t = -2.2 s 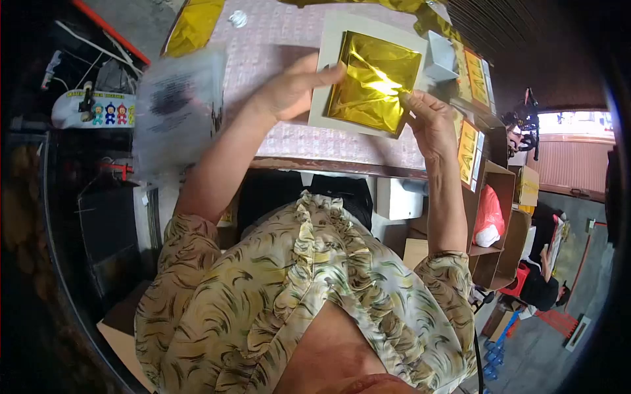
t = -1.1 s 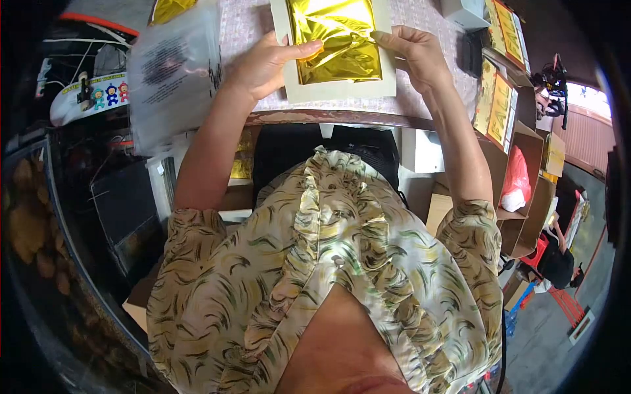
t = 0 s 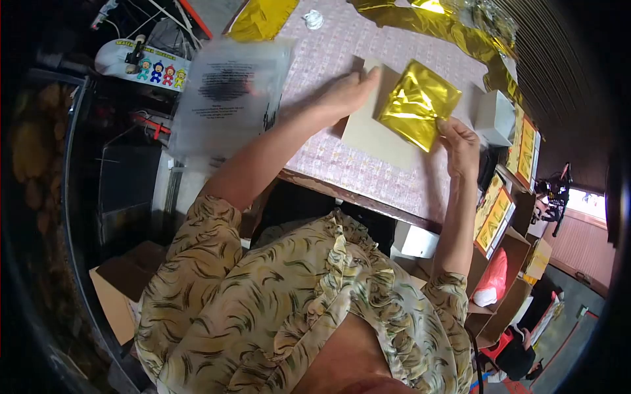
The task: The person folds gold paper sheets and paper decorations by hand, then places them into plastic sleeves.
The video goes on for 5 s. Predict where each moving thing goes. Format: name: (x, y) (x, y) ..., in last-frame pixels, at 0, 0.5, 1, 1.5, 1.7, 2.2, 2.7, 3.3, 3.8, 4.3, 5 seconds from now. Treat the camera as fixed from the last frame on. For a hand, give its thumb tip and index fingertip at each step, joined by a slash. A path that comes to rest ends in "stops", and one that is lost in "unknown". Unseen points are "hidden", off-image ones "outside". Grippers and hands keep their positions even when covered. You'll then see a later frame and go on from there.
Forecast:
folded gold foil sheet: (419, 104) (437, 112) (437, 111) (468, 132) (465, 142) (441, 132) (413, 113) (406, 69) (405, 70) (405, 77) (399, 80)
coiled white string: (313, 20) (313, 20) (312, 21) (377, 74) (386, 116) (380, 142) stops
left hand: (369, 72)/(364, 80) (315, 13)/(311, 12) (315, 10)/(299, 9) (377, 66)/(370, 67) (388, 110)/(378, 103) (354, 127)/(351, 102) (414, 80)/(414, 80) (410, 62)/(419, 58) (419, 85)/(435, 45) (396, 108)/(410, 98) (393, 115)/(407, 95)
right hand: (441, 123)/(438, 121) (457, 131)/(454, 130) (456, 130)/(452, 127) (481, 155)/(477, 147) (478, 168)/(474, 162) (458, 156)/(454, 149) (435, 142)/(436, 134) (419, 95)/(431, 81) (411, 105)/(435, 71) (413, 110)/(417, 96) (412, 109)/(415, 99)

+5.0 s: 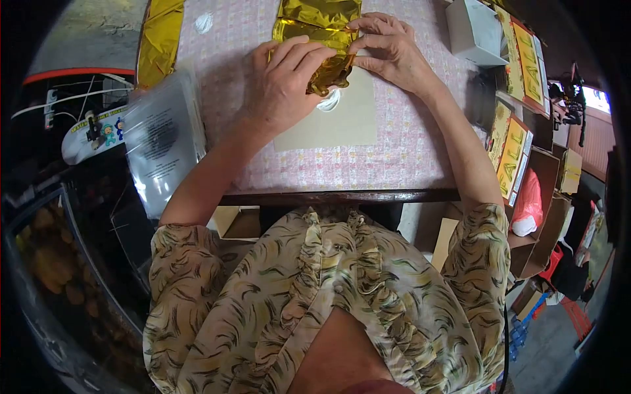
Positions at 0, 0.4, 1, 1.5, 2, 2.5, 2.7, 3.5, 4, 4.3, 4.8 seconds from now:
left hand: (328, 84)/(331, 54) (338, 90)/(331, 60) (316, 55)/(299, 53) (314, 58)/(298, 58) (306, 71)/(316, 57) (321, 52)/(319, 43) (274, 42)/(268, 17) (277, 42)/(263, 19) (315, 55)/(329, 29) (315, 56)/(327, 25) (324, 77)/(320, 19)
right hand: (356, 62)/(353, 49) (355, 60)/(354, 49) (352, 52)/(354, 46) (342, 67)/(335, 54) (348, 67)/(337, 52) (347, 56)/(349, 49) (349, 54)/(351, 49) (354, 54)/(356, 50) (356, 54)/(360, 42) (360, 58)/(367, 48) (365, 65)/(375, 41)

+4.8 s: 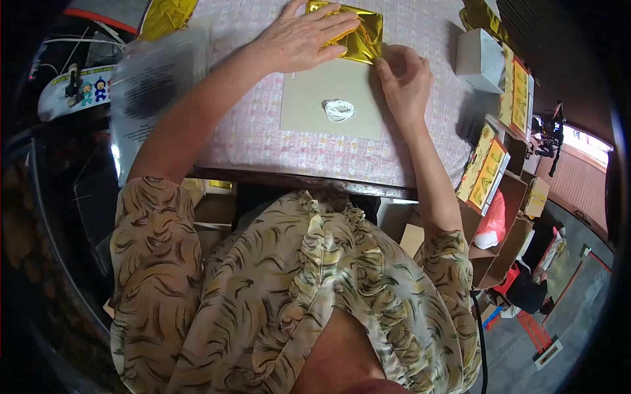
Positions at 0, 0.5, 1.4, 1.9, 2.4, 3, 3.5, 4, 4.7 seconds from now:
folded gold foil sheet: (347, 33) (344, 29) (335, 36) (349, 77) (352, 113) (355, 116) (385, 116) (436, 103) (344, 77)
left hand: (344, 68)/(357, 14) (339, 50)/(355, 19) (308, 35)/(323, 15) (324, 54)/(338, 48) (331, 96)/(344, 87) (323, 62)/(333, 61) (325, 58)/(339, 66) (331, 109)/(328, 94) (282, 81)/(282, 53)
right hand: (381, 66)/(396, 48) (328, 74)/(354, 34) (342, 56)/(347, 49) (382, 83)/(371, 89) (400, 96)/(391, 92) (388, 121)/(384, 117) (414, 136)/(407, 128) (459, 127)/(447, 116) (374, 79)/(373, 87)

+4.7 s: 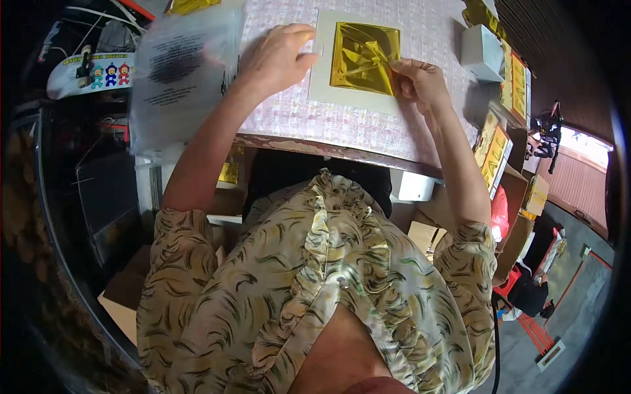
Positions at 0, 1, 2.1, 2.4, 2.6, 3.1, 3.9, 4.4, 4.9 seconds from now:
left hand: (312, 56)/(312, 33) (345, 79)/(359, 29) (342, 69)/(357, 14) (367, 82)/(379, 37) (367, 85)/(381, 39) (364, 84)/(377, 41) stops
right hand: (393, 61)/(392, 68) (373, 72)/(387, 41) (370, 74)/(385, 42) (370, 74)/(386, 42) (375, 75)/(389, 43) (493, 45)/(495, 46) (380, 28)/(375, 20) (425, 52)/(421, 47) (407, 60)/(405, 61)

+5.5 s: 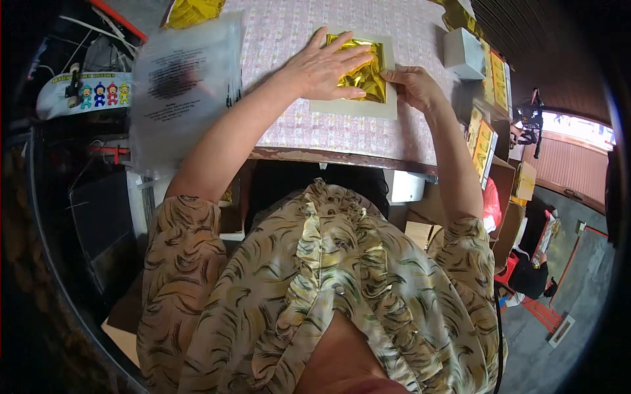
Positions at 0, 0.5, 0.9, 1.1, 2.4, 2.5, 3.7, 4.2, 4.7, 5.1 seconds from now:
folded gold foil sheet: (355, 69) (363, 68) (374, 74) (370, 83) (401, 90) (411, 88) (400, 99) (397, 105) stops
beige cardboard backing card: (353, 72) (358, 71) (369, 80) (366, 89) (398, 96) (408, 93) (398, 102) (397, 107) (394, 108) (394, 112)
clear plastic sleeve: (185, 87) (185, 87) (185, 87) (185, 87) (201, 87) (290, 63) (302, 69) (304, 72) stops
left hand: (361, 93)/(369, 53) (365, 91)/(383, 57) (383, 89)/(400, 58) (382, 79)/(400, 51) (207, 38)/(192, 43) (284, 26)/(270, 25) (330, 80)/(318, 75) (335, 87)/(320, 75) (330, 78)/(317, 76) (327, 75)/(322, 68)
right hand: (382, 71)/(378, 75) (388, 71)/(382, 74) (398, 85)/(389, 81) (399, 90)/(390, 86) (426, 108)/(418, 104) (434, 108)/(428, 107) (424, 111)/(419, 111) (421, 113)/(418, 115) stops

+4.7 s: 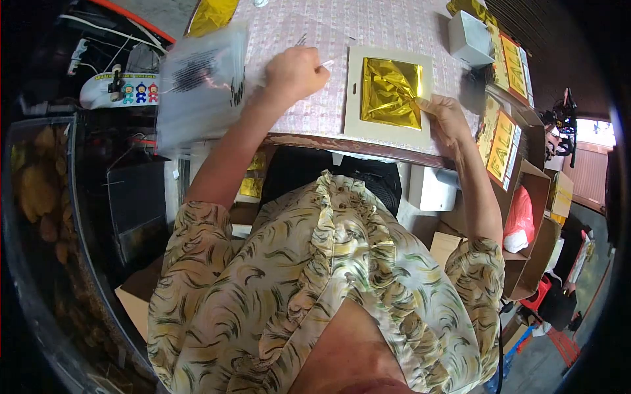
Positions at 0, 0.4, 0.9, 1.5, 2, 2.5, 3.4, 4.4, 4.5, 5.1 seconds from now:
folded gold foil sheet: (391, 93) (390, 95) (386, 91) (385, 86) (384, 82) (380, 79) (373, 74) (367, 75) (364, 74) (364, 57)
beige cardboard backing card: (388, 95) (388, 98) (384, 94) (383, 89) (380, 84) (377, 83) (370, 78) (364, 78) (362, 77) (362, 63)
clear plastic sleeve: (304, 69) (302, 72) (310, 72) (310, 74) (305, 73) (306, 72) (307, 70) (307, 66) (305, 66) (306, 48)
left hand: (323, 70)/(311, 70) (319, 68)/(314, 62) (340, 76)/(322, 65) (333, 85)/(327, 72) (331, 79)/(324, 71) (329, 78)/(318, 77) (333, 75)/(322, 81) (329, 74)/(319, 79) (327, 74)/(317, 80) (340, 65)/(327, 69)
right hand: (417, 99)/(414, 101) (416, 100)/(413, 103) (413, 96)/(410, 99) (412, 91)/(408, 94) (410, 90)/(407, 92) (407, 86)/(404, 86) (399, 79)/(395, 83) (392, 85)/(389, 89) (390, 83)/(387, 87) (386, 70)/(385, 74)

